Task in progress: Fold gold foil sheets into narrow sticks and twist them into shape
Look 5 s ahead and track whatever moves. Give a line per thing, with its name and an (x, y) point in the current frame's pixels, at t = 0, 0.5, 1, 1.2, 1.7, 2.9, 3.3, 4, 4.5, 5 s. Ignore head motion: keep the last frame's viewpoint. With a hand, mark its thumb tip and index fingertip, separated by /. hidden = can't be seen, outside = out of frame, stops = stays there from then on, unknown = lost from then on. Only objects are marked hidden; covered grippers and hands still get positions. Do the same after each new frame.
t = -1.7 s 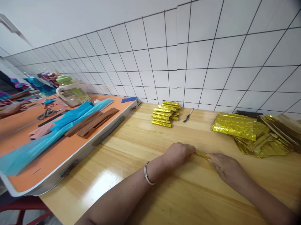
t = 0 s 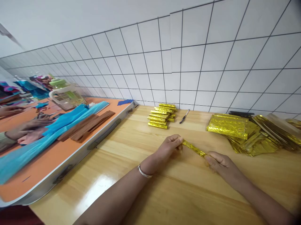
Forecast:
folded gold foil strip: (194, 148) (194, 151) (203, 148) (203, 147) (201, 149) (202, 152) (203, 150) (204, 151) (203, 149) (203, 145)
left hand: (184, 139)/(181, 147) (184, 138)/(191, 141) (203, 137)/(206, 144) (203, 139)/(207, 143) (197, 136)/(200, 140) (200, 142)/(204, 145) (202, 148)/(201, 148) (201, 149)/(197, 152) (197, 148)/(201, 150) (196, 145)/(195, 145)
right hand: (206, 158)/(211, 168) (201, 160)/(205, 169) (206, 154)/(207, 162) (206, 152)/(204, 156) (203, 153)/(204, 161) (205, 157)/(205, 163) (209, 154)/(210, 158) (208, 155)/(210, 160) (211, 153)/(207, 155) (214, 151)/(209, 149)

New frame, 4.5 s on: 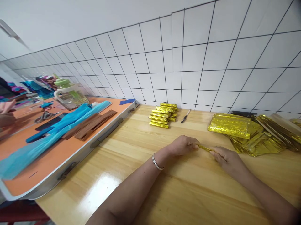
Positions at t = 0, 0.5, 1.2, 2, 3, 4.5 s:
folded gold foil strip: (205, 148) (204, 144) (202, 145) (206, 153) (204, 146) (211, 148)
left hand: (199, 147)/(202, 149) (198, 144)/(196, 144) (192, 142)/(189, 143) (202, 154)/(200, 154) (192, 146)/(200, 144) (207, 154)/(208, 157)
right hand: (212, 152)/(208, 154) (215, 150)/(210, 148) (213, 151)/(218, 157) (210, 155)/(209, 158) (215, 152)/(208, 146) (210, 151)/(207, 154)

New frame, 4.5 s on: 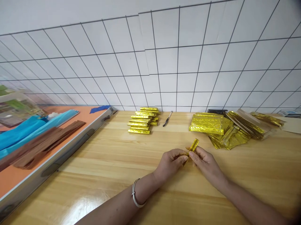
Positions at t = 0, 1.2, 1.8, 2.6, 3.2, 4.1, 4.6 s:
folded gold foil strip: (192, 149) (187, 153) (189, 153) (189, 153) (186, 158) stops
left hand: (188, 157)/(190, 159) (184, 156)/(185, 151) (187, 159)/(187, 154) (186, 160)/(189, 155) (184, 155)/(182, 141) (185, 157)/(185, 143) (183, 154)/(183, 144)
right hand: (191, 152)/(189, 155) (190, 153)/(188, 150) (191, 156)/(194, 142) (192, 157)/(189, 145) (190, 160)/(185, 147) stops

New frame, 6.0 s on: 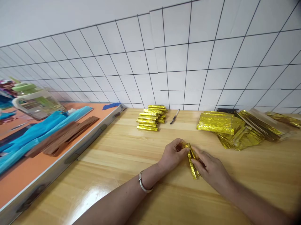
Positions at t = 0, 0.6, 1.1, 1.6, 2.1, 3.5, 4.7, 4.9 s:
folded gold foil strip: (192, 161) (192, 161) (192, 160) (192, 159) (192, 160) (196, 144) stops
left hand: (189, 149)/(187, 148) (189, 148)/(186, 148) (190, 149)/(186, 147) (189, 150)/(186, 146) (190, 150)/(189, 141) (189, 148)/(184, 146) (190, 149)/(187, 146) (189, 150)/(186, 145)
right hand: (195, 160)/(191, 146) (195, 160)/(190, 147) (197, 159)/(190, 147) (197, 160)/(191, 148) (198, 161)/(191, 149) (207, 145)/(209, 142) (207, 146)/(206, 144) (206, 146)/(206, 144)

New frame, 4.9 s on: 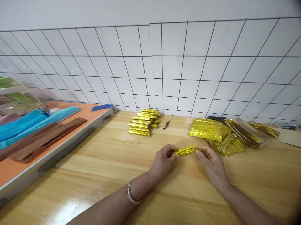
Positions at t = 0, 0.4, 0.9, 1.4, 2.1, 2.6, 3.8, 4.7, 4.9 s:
folded gold foil strip: (186, 151) (186, 151) (186, 151) (186, 151) (187, 157) (187, 163) (188, 162) stops
left hand: (180, 156)/(178, 151) (181, 158)/(180, 152) (180, 157)/(180, 152) (180, 158)/(180, 154) (186, 161)/(183, 162) (185, 162)/(186, 159) (186, 164)/(186, 166) (184, 162)/(185, 162) (183, 162)/(185, 163)
right hand: (197, 151)/(196, 149) (198, 150)/(198, 148) (199, 150)/(198, 150) (197, 151)/(196, 151) (195, 158)/(193, 156) (195, 162)/(191, 158) (195, 162)/(192, 162) (194, 164)/(190, 157) (193, 164)/(190, 157)

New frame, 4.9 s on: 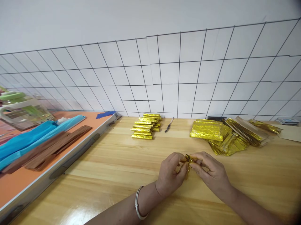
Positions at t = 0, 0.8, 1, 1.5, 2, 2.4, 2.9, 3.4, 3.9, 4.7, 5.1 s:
folded gold foil strip: (188, 161) (190, 162) (190, 162) (189, 164) (190, 162) (189, 163) (188, 166) (188, 166) (183, 167) (183, 164) (183, 164)
left hand: (185, 163)/(187, 164) (186, 166)/(188, 166) (186, 169)/(190, 166) (188, 171)/(188, 166) (189, 170)/(189, 161) (188, 169)/(190, 163) (187, 171)/(187, 164) (189, 176)/(186, 167) (189, 181)/(186, 175) (181, 169)/(182, 162) (179, 168)/(180, 164)
right hand: (194, 164)/(191, 158) (191, 167)/(189, 157) (191, 167)/(188, 158) (193, 167)/(190, 159) (194, 163)/(193, 157) (193, 163)/(193, 158) (197, 164)/(192, 164) (196, 165)/(191, 166) (191, 176)/(185, 156) (195, 167)/(190, 159) (193, 169)/(189, 161)

